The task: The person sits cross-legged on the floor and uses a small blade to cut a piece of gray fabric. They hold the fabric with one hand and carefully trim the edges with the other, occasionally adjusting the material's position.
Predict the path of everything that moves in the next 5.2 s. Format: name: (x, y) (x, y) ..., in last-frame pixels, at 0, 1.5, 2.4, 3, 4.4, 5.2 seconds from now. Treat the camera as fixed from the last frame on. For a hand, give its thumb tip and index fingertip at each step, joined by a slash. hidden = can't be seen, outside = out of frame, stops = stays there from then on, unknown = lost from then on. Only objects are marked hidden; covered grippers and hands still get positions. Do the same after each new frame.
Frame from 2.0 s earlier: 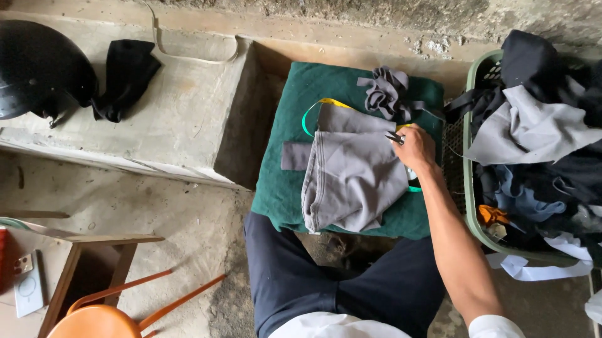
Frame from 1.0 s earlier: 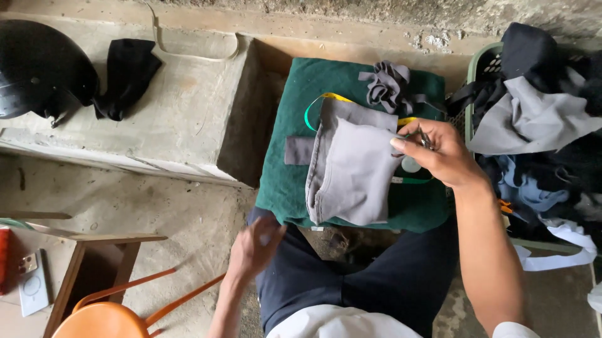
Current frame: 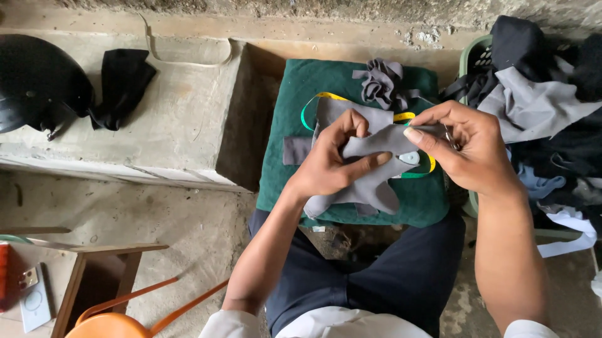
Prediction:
gray fabric piece: (374, 169) (373, 163) (379, 165) (379, 164) (422, 135) (435, 137)
small thread snips: (451, 139) (418, 160) (432, 161) (432, 161) (483, 131) (497, 133)
left hand: (386, 155)/(360, 145) (396, 178)/(405, 125) (403, 179)/(417, 129) (402, 179)/(417, 128) (450, 153)/(470, 92) (467, 155)/(494, 93)
right hand: (410, 134)/(413, 127) (433, 167)/(425, 166) (421, 158)/(441, 175) (420, 160)/(436, 175) (468, 132)/(457, 131) (478, 131)/(467, 137)

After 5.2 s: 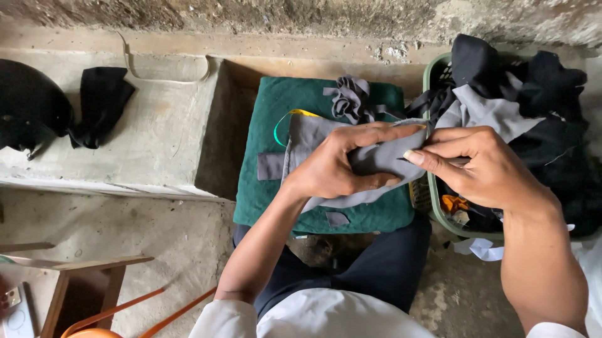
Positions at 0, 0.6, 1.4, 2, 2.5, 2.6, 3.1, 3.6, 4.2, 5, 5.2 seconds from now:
gray fabric piece: (376, 163) (385, 165) (388, 167) (386, 166) (375, 177) (373, 178) (353, 184) (345, 196) (342, 207) (339, 196) (336, 196)
small thread snips: (428, 160) (436, 163) (436, 163) (432, 163) (423, 171) (421, 172) (405, 178) (419, 182) (411, 182) (401, 194) (385, 184)
left hand: (399, 182)/(416, 130) (410, 185)/(428, 130) (413, 186)/(431, 132) (411, 186)/(427, 131) (401, 195)/(416, 140) (399, 196)/(414, 141) (379, 200)/(392, 146) (359, 196)/(365, 152) (342, 210)/(354, 180) (350, 198)/(353, 164) (351, 201)/(358, 162)
right hand: (412, 158)/(405, 162) (423, 161)/(420, 167) (422, 163)/(415, 165) (428, 163)/(418, 162) (409, 172)/(402, 171) (406, 174)/(400, 173) (395, 179)/(392, 181) (395, 184)/(400, 186) (385, 181)/(387, 181) (381, 209)/(382, 196) (395, 185)/(399, 195)

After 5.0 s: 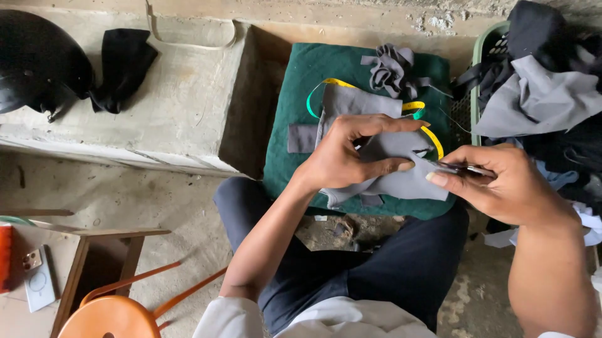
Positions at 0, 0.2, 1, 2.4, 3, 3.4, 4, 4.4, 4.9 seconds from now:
gray fabric piece: (390, 167) (393, 164) (392, 161) (397, 157) (394, 152) stops
small thread snips: (461, 169) (443, 156) (445, 157) (447, 154) (445, 149) stops
left hand: (410, 167)/(420, 126) (410, 171)/(425, 124) (417, 177)/(434, 124) (419, 174)/(437, 118) stops
right hand: (436, 185)/(435, 171) (459, 157)/(458, 170) (436, 152)/(470, 171) (433, 150)/(465, 168) (428, 149)/(462, 167) (429, 149)/(461, 168) (425, 149)/(461, 167) (426, 151)/(428, 163) (424, 153)/(418, 157)

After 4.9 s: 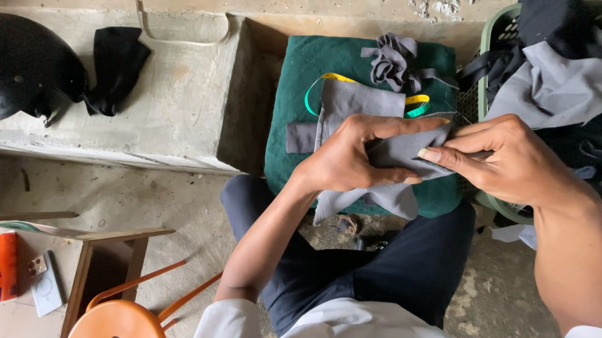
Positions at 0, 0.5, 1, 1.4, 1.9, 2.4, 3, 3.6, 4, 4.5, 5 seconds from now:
gray fabric piece: (394, 161) (392, 160) (391, 160) (388, 164) (382, 172) (378, 182) (382, 188) (392, 182) (393, 172) (390, 167) (391, 167)
small thread snips: (449, 155) (447, 155) (444, 155) (443, 159) (439, 167) (438, 176) (446, 183) (448, 179) (445, 169) (441, 166) (441, 165)
left hand: (421, 182)/(440, 121) (420, 181)/(438, 121) (418, 182)/(437, 120) (415, 186)/(435, 124) (410, 194)/(431, 131) (408, 205)/(428, 139) (413, 212)/(436, 144) (423, 206)/(448, 138) (424, 196)/(448, 128) (423, 187)/(445, 121) (425, 187)/(450, 125)
right hand: (428, 158)/(422, 161) (426, 157)/(426, 167) (422, 158)/(423, 168) (421, 161)/(422, 171) (416, 167)/(427, 179) (413, 176)/(458, 199) (418, 182)/(450, 206) (421, 178)/(463, 206) (419, 169)/(464, 193) (418, 164)/(444, 185) (417, 166)/(424, 179)

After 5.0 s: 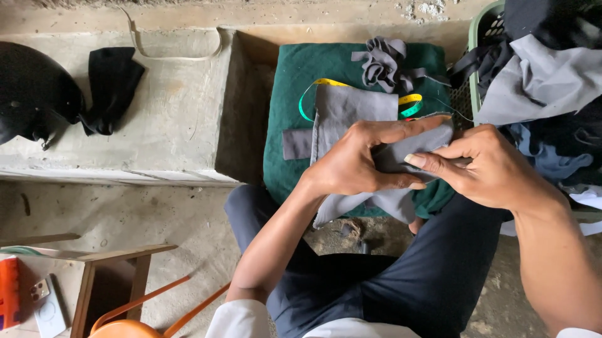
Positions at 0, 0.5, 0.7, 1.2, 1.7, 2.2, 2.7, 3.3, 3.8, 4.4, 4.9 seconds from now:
gray fabric piece: (388, 166) (386, 172) (377, 183) (377, 171) (359, 174) (348, 155) (350, 137) (351, 145) (354, 148) (354, 143) (368, 155)
small thread snips: (438, 161) (457, 162) (458, 156) (457, 141) (418, 177) (404, 160) (446, 132) (428, 127) (416, 110) (429, 110) (443, 108)
left hand: (424, 184)/(443, 121) (416, 175)/(427, 111) (397, 170)/(406, 123) (356, 161)/(350, 166) (349, 149)/(341, 133) (361, 119)/(345, 108) (340, 86)/(329, 72) (324, 88)/(318, 105) (394, 161)/(361, 149) (373, 140)/(372, 131) (380, 142)/(379, 135)
right hand: (414, 164)/(423, 176) (431, 182)/(425, 168) (430, 170)/(426, 162) (429, 146)/(432, 147) (401, 185)/(390, 144) (378, 168)/(393, 171) (417, 136)/(426, 146) (404, 134)/(432, 143) (386, 117)/(387, 124) (402, 116)/(404, 126) (412, 120)/(419, 130)

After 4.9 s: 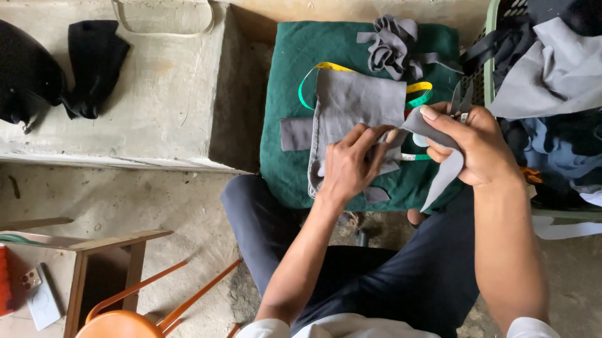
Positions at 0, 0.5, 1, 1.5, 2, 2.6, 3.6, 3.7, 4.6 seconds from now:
gray fabric piece: (374, 152) (377, 158) (379, 156) (378, 159) (373, 154) (378, 164) (390, 167) (385, 165) (389, 169)
small thread snips: (461, 103) (441, 149) (460, 151) (460, 152) (470, 114) (424, 137) (462, 133) (470, 129) (436, 165)
left hand: (388, 138)/(387, 131) (385, 129)/(365, 145) (384, 143)/(378, 144) (375, 151)/(359, 155) (367, 140)/(357, 146) (385, 177)/(388, 158) (404, 176)/(370, 154) (403, 174)/(377, 148) (412, 181)/(383, 145)
right hand: (424, 115)/(432, 126) (407, 175)/(405, 105) (450, 123)/(450, 111) (456, 113)/(472, 107) (434, 121)/(431, 110) (395, 146)/(399, 153) (427, 143)/(425, 137) (455, 135)/(434, 117) (426, 160)/(437, 181)

